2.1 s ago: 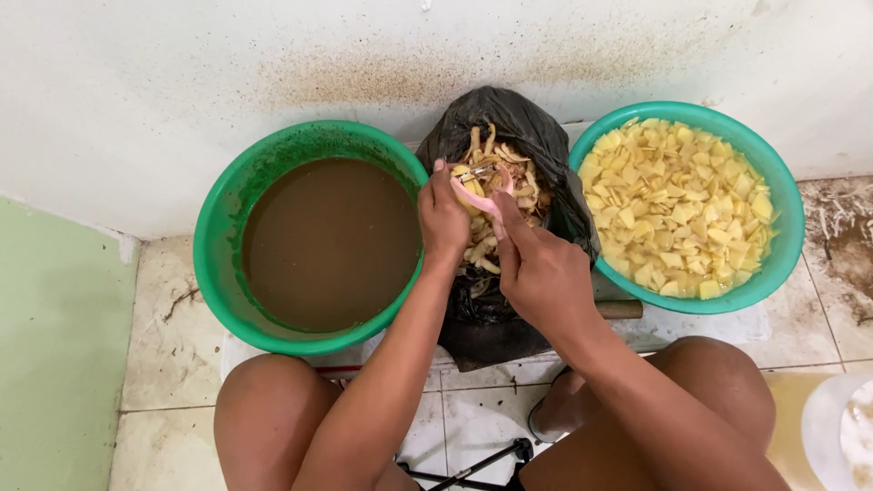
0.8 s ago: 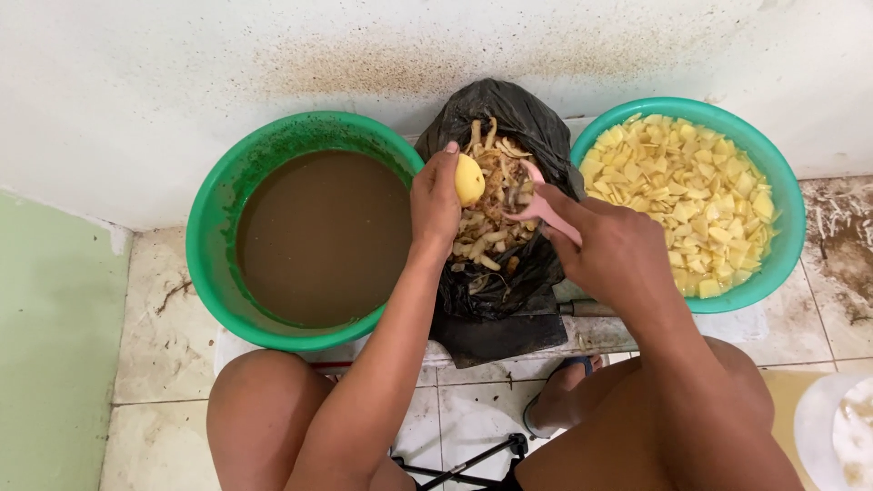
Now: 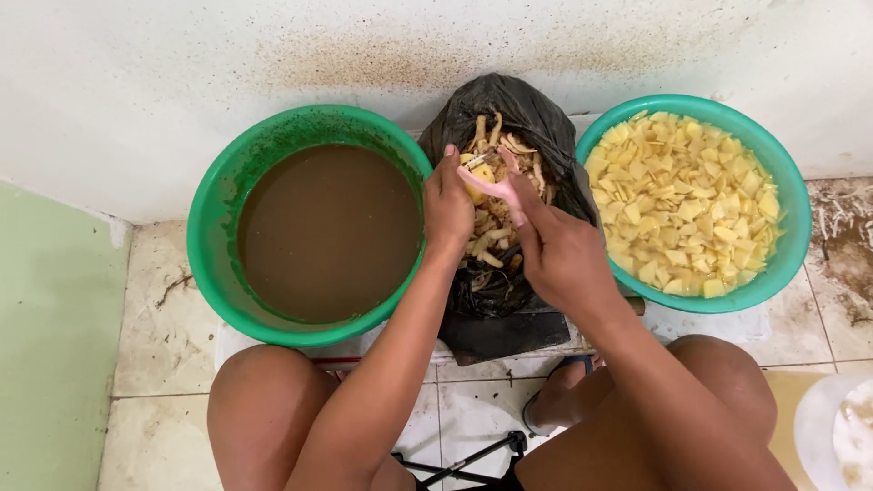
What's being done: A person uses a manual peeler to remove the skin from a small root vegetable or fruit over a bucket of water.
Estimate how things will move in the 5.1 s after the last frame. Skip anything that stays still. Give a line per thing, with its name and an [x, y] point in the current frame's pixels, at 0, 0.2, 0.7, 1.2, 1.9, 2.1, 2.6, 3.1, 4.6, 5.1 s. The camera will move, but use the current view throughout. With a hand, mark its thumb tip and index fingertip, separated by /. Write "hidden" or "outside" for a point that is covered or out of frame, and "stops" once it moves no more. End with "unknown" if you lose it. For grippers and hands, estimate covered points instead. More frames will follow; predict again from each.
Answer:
small yellow potato: [477, 177] [465, 173] [473, 170] [478, 172] [472, 151] [472, 153] [464, 182] [455, 173] [445, 168] [486, 183]
pink Y-shaped peeler: [503, 188] [491, 197] [534, 196] [526, 176] [522, 184] [516, 189] [497, 193] [520, 206] [524, 203] [514, 187]
left hand: [453, 156]/[455, 147] [433, 154]/[462, 164] [455, 132]/[472, 150] [462, 159]/[481, 151] [437, 137]/[462, 123] [443, 140]/[471, 125] [432, 147]/[472, 159] [423, 132]/[469, 158] [405, 131]/[448, 156] [463, 146]/[491, 174]
right hand: [523, 216]/[511, 175] [507, 226]/[499, 183] [545, 229]/[542, 183] [547, 201]/[539, 187] [535, 214]/[538, 179] [535, 216]/[534, 182] [524, 214]/[507, 177] [534, 228]/[520, 193] [529, 234]/[525, 202] [529, 214]/[516, 181]

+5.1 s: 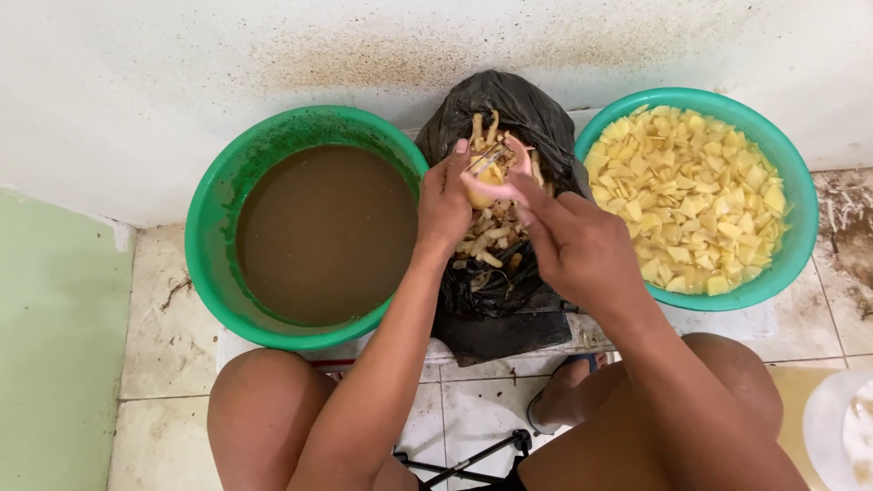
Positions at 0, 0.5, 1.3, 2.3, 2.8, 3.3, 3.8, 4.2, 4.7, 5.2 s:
small yellow potato: [484, 183] [456, 178] [465, 161] [471, 183] [463, 183] [434, 171] [464, 178] [470, 187] [462, 177] [460, 173]
pink Y-shaped peeler: [511, 187] [523, 194] [543, 213] [495, 195] [486, 201] [490, 230] [526, 193] [494, 203] [533, 218] [558, 165]
left hand: [460, 146]/[489, 174] [434, 141]/[464, 154] [452, 142]/[470, 146] [417, 155]/[486, 160] [415, 167]/[476, 168] [378, 151]/[447, 155] [444, 155]/[480, 152] [440, 168]/[483, 162] [441, 147]/[476, 149] [439, 139]/[468, 154]
right hand: [527, 215]/[513, 182] [547, 220]/[530, 180] [553, 241]/[539, 199] [510, 218]/[495, 175] [501, 227]/[489, 184] [507, 250]/[490, 219] [537, 217]/[530, 158] [515, 226]/[497, 184] [539, 252]/[529, 206] [565, 194]/[580, 141]

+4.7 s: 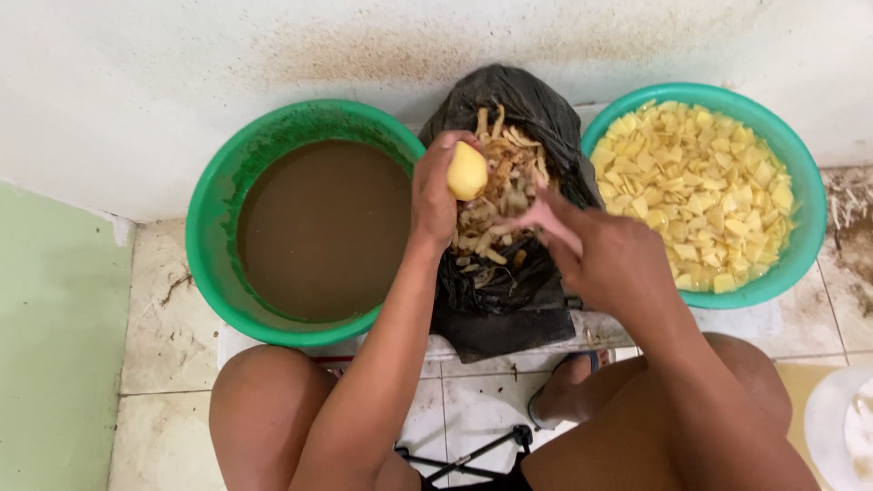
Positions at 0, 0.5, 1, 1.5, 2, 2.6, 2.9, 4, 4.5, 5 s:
small yellow potato: [467, 172] [465, 168] [468, 183] [434, 171] [470, 183] [457, 172] [476, 178] [462, 168] [471, 171] [491, 158]
pink Y-shaped peeler: [539, 214] [565, 161] [500, 203] [519, 207] [497, 204] [545, 190] [525, 189] [571, 172] [535, 179] [464, 311]
left hand: [446, 141]/[481, 143] [444, 133]/[473, 148] [425, 138]/[481, 166] [387, 126]/[441, 151] [429, 141]/[470, 164] [436, 138]/[468, 157] [441, 141]/[484, 166] [461, 137]/[461, 159] [452, 134]/[475, 154] [508, 182]/[481, 112]
right hand: [545, 248]/[535, 202] [572, 190]/[588, 136] [520, 236]/[504, 185] [534, 233]/[518, 194] [520, 231]/[500, 190] [562, 212]/[542, 176] [544, 215]/[521, 172] [571, 202]/[576, 149] [550, 203]/[539, 146] [477, 319]/[476, 305]

